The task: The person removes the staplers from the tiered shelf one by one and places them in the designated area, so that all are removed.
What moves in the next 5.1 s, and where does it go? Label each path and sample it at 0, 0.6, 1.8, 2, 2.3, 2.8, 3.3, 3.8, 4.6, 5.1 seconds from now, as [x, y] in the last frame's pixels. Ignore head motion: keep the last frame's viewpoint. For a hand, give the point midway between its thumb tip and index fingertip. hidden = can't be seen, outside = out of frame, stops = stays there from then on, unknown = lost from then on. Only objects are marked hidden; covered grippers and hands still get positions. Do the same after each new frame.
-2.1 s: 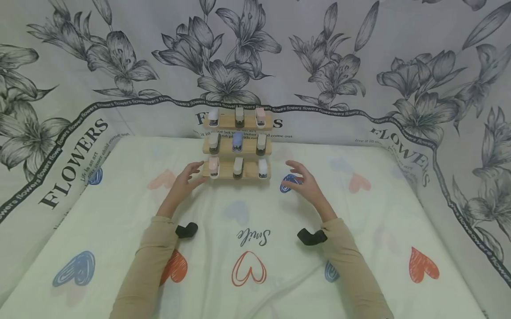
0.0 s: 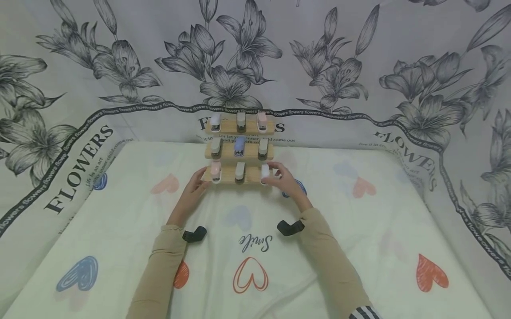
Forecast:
white mini stapler: [265, 173] [267, 176] [284, 183] [288, 183] [296, 181] [300, 184] [299, 187] stops
right hand: [260, 171] [260, 176] [278, 183] [282, 183] [290, 182] [295, 183] [295, 187] stops

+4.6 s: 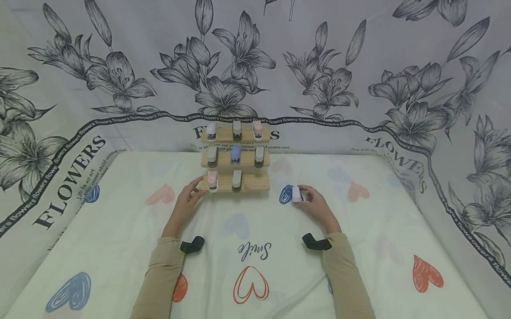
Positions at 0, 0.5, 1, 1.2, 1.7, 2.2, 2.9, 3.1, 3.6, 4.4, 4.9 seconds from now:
right hand: [291, 195] [292, 196] [291, 195] [292, 188] [275, 183] [255, 183] [241, 181] [237, 180] stops

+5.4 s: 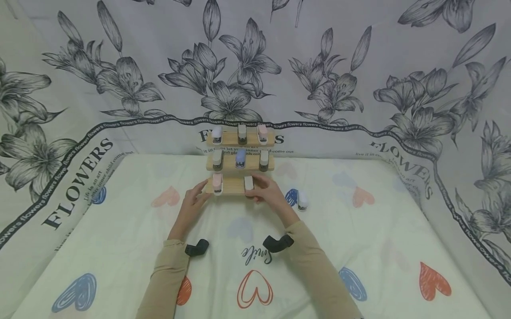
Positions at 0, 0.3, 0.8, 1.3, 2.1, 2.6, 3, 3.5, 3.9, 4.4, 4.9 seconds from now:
gray mini stapler: [248, 183] [253, 185] [260, 186] [268, 188] [287, 188] [297, 190] [308, 191] [320, 195] [322, 198] stops
right hand: [243, 183] [247, 185] [254, 186] [263, 188] [283, 187] [293, 188] [306, 189] [318, 193] [319, 197] stops

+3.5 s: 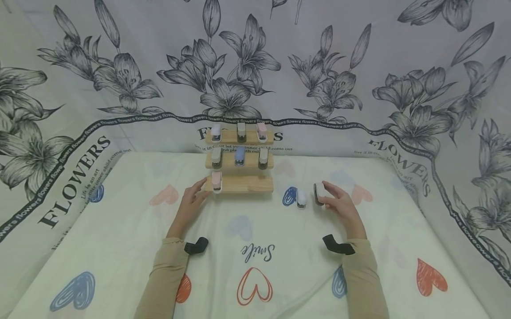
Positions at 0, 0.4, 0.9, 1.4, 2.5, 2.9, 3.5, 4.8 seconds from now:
right hand: [317, 191] [318, 195] [318, 197] [318, 198] [324, 191] [321, 182] [289, 176] [227, 183]

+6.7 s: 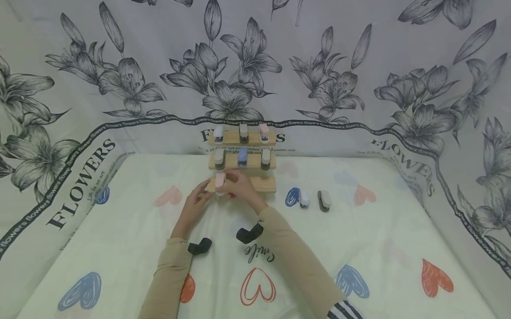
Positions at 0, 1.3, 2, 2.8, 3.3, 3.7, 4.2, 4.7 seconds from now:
pink mini stapler: [220, 183] [228, 188] [243, 190] [263, 195] [273, 192] [286, 189] [305, 186] [324, 187]
right hand: [214, 179] [222, 187] [237, 188] [258, 192] [268, 191] [281, 189] [301, 186] [320, 185]

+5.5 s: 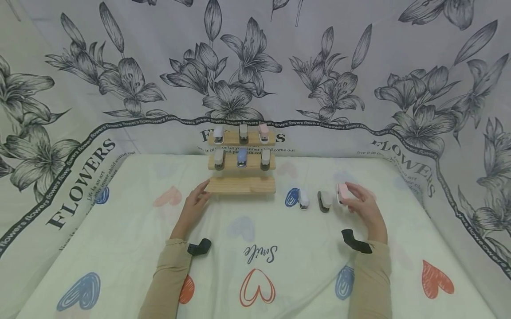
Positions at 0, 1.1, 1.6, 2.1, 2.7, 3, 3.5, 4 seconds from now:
right hand: [339, 191] [340, 198] [340, 200] [342, 187] [308, 175] [292, 166] [270, 158] [261, 156]

